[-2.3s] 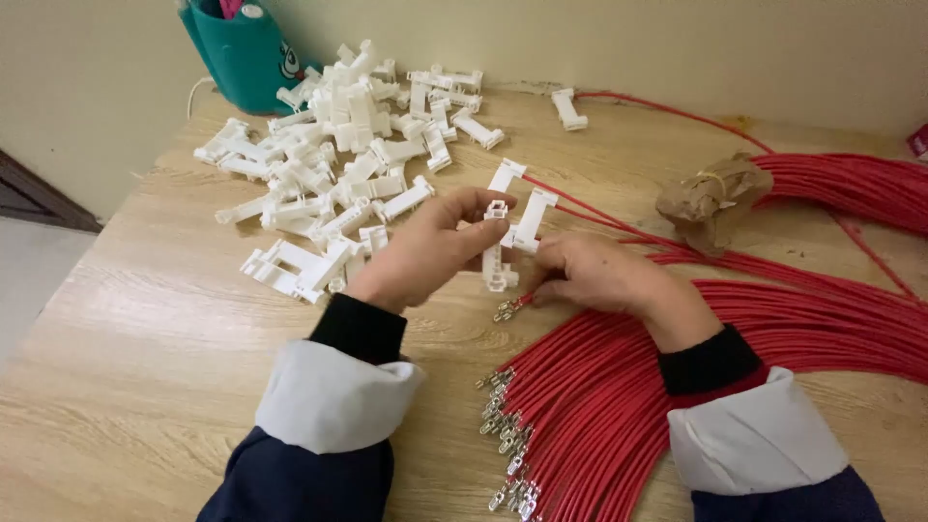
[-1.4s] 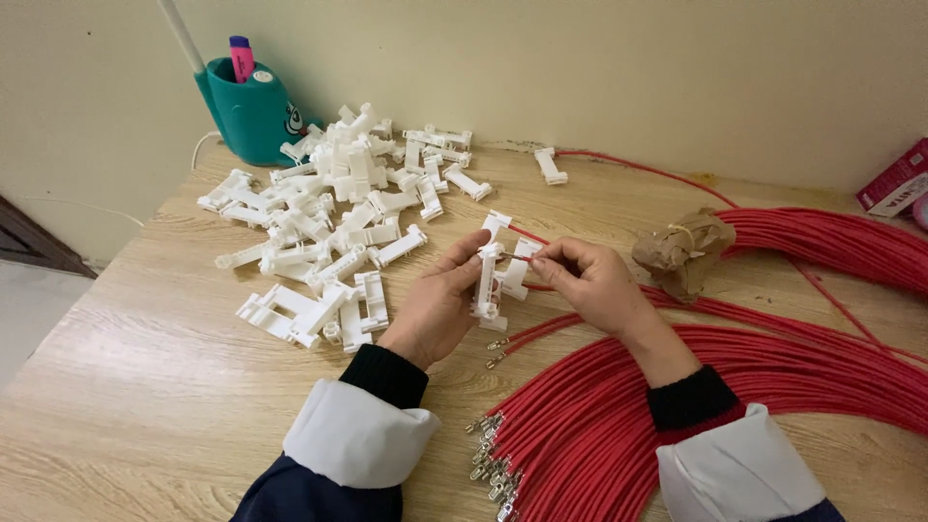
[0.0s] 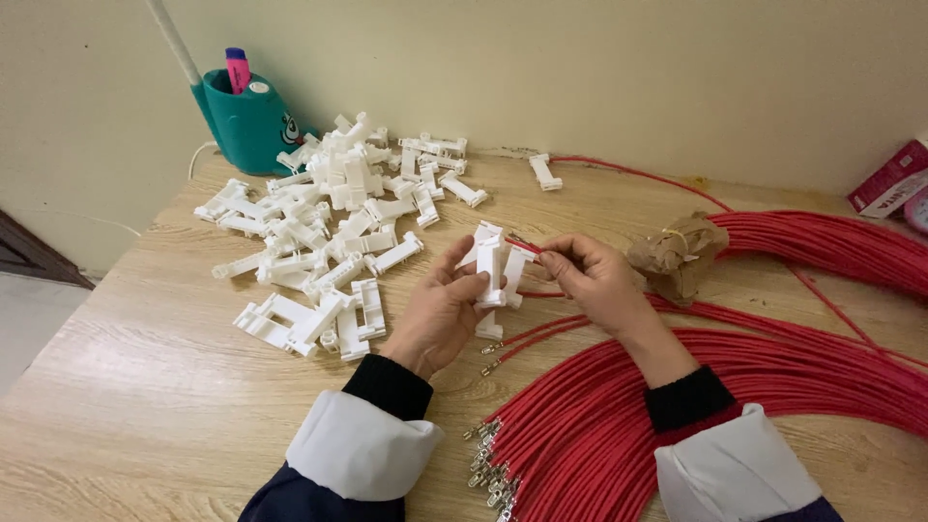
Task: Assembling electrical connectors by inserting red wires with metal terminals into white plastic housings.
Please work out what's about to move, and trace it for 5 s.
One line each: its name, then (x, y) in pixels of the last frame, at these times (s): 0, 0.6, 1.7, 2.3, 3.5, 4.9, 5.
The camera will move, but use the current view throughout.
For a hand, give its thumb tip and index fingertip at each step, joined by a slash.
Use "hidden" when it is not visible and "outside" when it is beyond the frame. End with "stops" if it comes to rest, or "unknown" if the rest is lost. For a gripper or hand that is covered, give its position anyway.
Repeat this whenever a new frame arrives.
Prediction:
white plastic housing: (492, 271) (483, 272) (493, 272) (497, 279) (484, 244) stops
white plastic housing: (394, 254) (394, 254) (394, 254) (394, 254) (413, 252) (502, 268) (500, 271)
red wire with metal terminal: (534, 249) (528, 255) (528, 266) (524, 270) (533, 252) hidden hidden
left hand: (488, 279)/(473, 244) (485, 269)/(477, 238) (497, 275)/(487, 248) (508, 283)/(500, 255) (404, 273)/(407, 258) (475, 246)/(492, 232) (477, 252)/(481, 231)
right hand: (545, 256)/(539, 250) (543, 265)/(541, 261) (533, 271)/(532, 267) (534, 269)/(529, 266) (567, 250)/(550, 239) (506, 291)/(502, 261) (501, 298)/(496, 270)

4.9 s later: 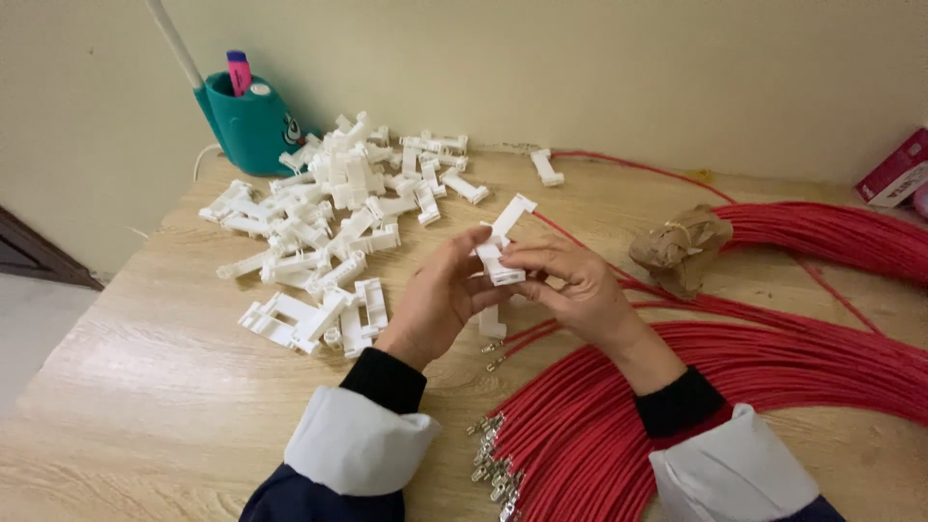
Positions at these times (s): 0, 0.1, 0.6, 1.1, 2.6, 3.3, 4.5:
white plastic housing: (500, 262) (499, 266) (490, 279) (477, 277) stops
red wire with metal terminal: (531, 331) (531, 331) (517, 332) (521, 303) (532, 260) (527, 263) (525, 262)
left hand: (474, 241)/(492, 227) (476, 248)/(481, 226) (488, 264)/(490, 237) (475, 262)/(481, 234) (483, 260)/(480, 240) stops
right hand: (506, 286)/(501, 256) (501, 293)/(496, 265) (526, 329)/(529, 317) (529, 300)/(524, 298) (543, 261)/(541, 272) (541, 267)/(537, 278) (539, 265)/(535, 270)

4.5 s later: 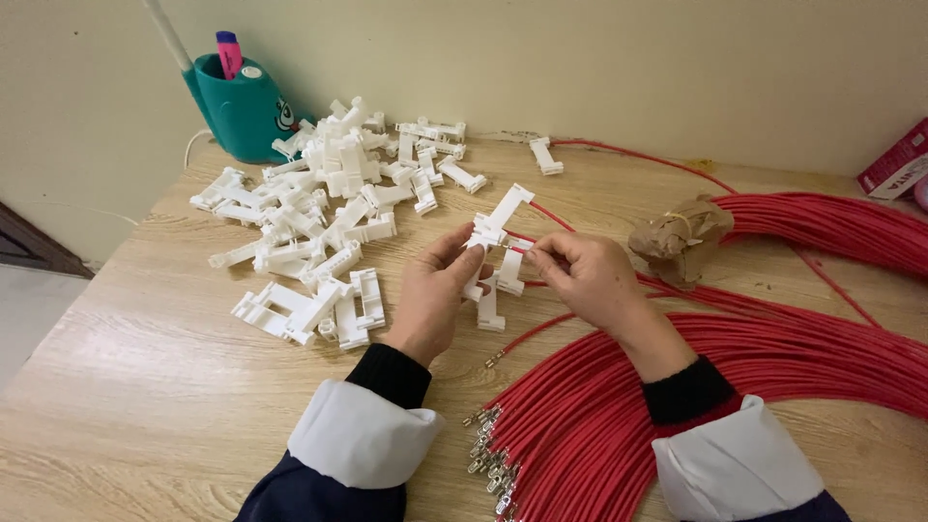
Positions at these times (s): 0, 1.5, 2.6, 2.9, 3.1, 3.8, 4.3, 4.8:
white plastic housing: (477, 265) (505, 215) stops
white plastic housing: (368, 297) hidden (440, 259) (487, 243) (481, 244) (499, 248) (478, 245) (483, 245)
red wire with metal terminal: (523, 252) (557, 226) (550, 229) hidden hidden hidden hidden hidden
red wire with metal terminal: (528, 335) (528, 335) (524, 332) (542, 244) (532, 257) (531, 249) (532, 242) (534, 241)
left hand: (482, 248)/(474, 227) (414, 285)/(414, 239) (470, 282)/(451, 242) (461, 226)/(488, 225) (446, 227)/(479, 231) (495, 264)/(483, 246) (476, 245)/(477, 222) (481, 249)/(478, 219)
right hand: (537, 256)/(534, 261) (591, 234)/(577, 222) (525, 326)/(530, 321) (550, 247)/(540, 246) (537, 261)/(532, 264) (538, 252)/(536, 259) (546, 251)/(543, 253) (550, 250)/(545, 253)

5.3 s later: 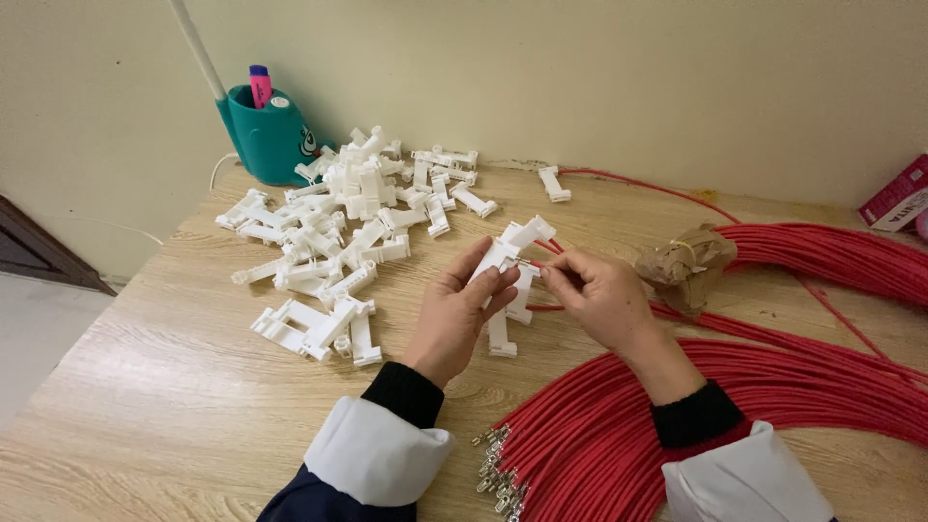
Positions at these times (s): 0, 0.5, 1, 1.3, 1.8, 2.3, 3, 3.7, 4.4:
white plastic housing: (493, 268) (493, 268) (490, 268) (490, 269) (492, 268) (494, 266) (514, 278) (494, 263) (485, 275)
left hand: (496, 274)/(488, 242) (496, 278)/(488, 243) (494, 278)/(486, 246) (494, 278)/(485, 246) (495, 276)/(487, 247) (498, 275)/(490, 241) (520, 285)/(513, 250) (478, 275)/(476, 243) (441, 262)/(442, 233)
right hand: (550, 275)/(545, 278) (546, 274)/(543, 277) (544, 277)/(543, 280) (542, 274)/(543, 275) (543, 274)/(544, 275) (545, 270)/(539, 270) (544, 270)/(539, 268) (566, 272)/(557, 266) (532, 415)/(529, 385)

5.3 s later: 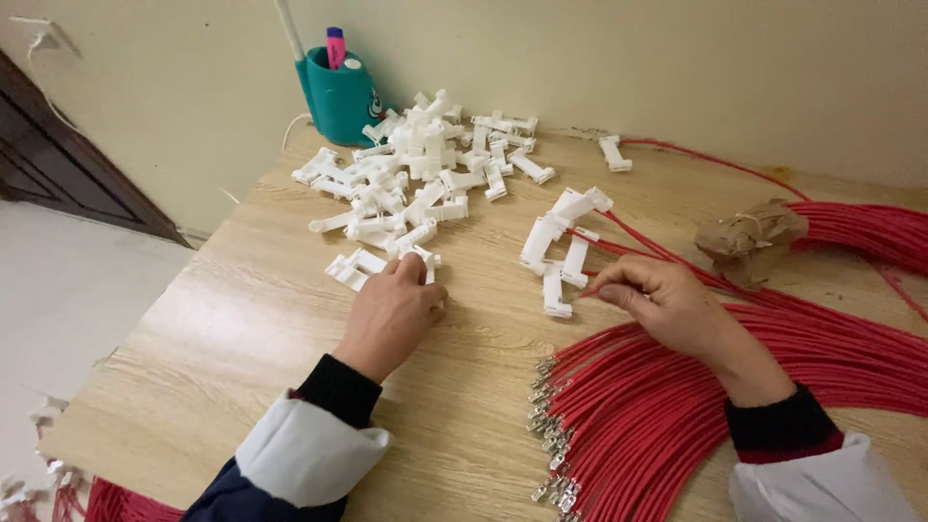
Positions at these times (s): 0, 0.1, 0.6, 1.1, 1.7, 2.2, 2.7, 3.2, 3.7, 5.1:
white plastic housing: (428, 267) (447, 261) (589, 247) (570, 261) (538, 250) (542, 254) (546, 256) (552, 251) (552, 254) (541, 240)
red wire with metal terminal: (592, 293) (603, 268) (640, 228) (607, 252) (599, 256) (599, 258) (601, 258) (600, 262) (602, 259) (599, 243)
left hand: (439, 312)/(437, 300) (460, 302)/(458, 286) (586, 276)/(587, 263) (588, 281)/(579, 235) (545, 236)/(534, 232) (541, 240)/(542, 228) (544, 243)/(544, 227) (550, 251)/(550, 230) (552, 255)/(550, 229) (475, 241)/(481, 206)
right hand: (599, 285)/(587, 288) (619, 267)/(604, 265) (649, 235)/(641, 245) (614, 258)/(606, 258) (604, 267)/(604, 262) (609, 265)/(609, 261) (610, 267)/(607, 263) (609, 268)/(609, 268) (607, 266)/(604, 262) (627, 267)/(617, 257)

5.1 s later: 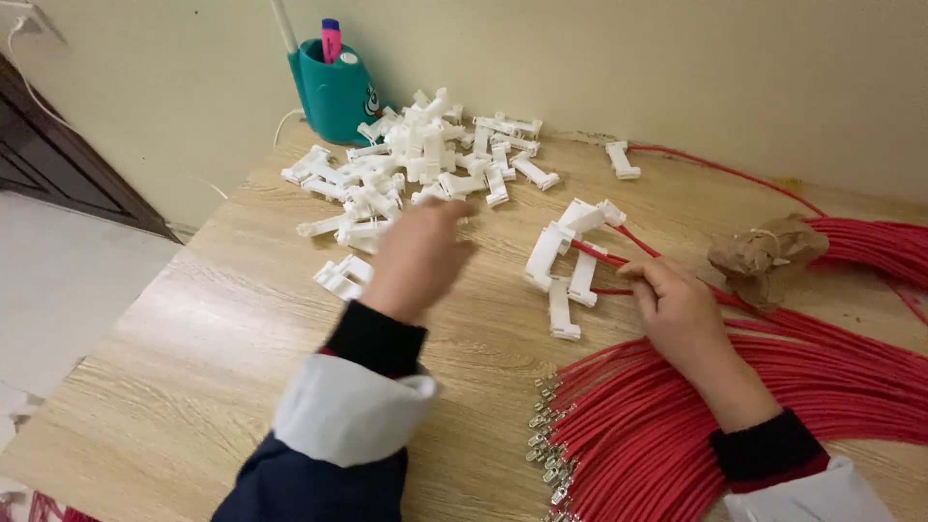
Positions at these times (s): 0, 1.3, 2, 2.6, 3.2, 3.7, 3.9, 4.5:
white plastic housing: hidden (534, 251) (576, 263) (579, 253) (561, 260) stops
red wire with metal terminal: hidden (598, 284) (596, 297) (608, 276) (621, 262) (618, 265) (618, 266) (610, 277)
left hand: (474, 254)/(481, 216) (524, 237)/(542, 226) (576, 275)/(554, 250) (574, 270)/(568, 257) (562, 259)/(561, 225) (566, 263)/(562, 230) (565, 268)/(562, 233) (562, 270)/(560, 235)
right hand: (635, 285)/(625, 274) (606, 290)/(595, 281) (606, 296)/(596, 295) (616, 276)/(607, 275) (631, 269)/(627, 275) (632, 273)/(624, 279) (627, 275)/(621, 277) (626, 277)/(617, 278)

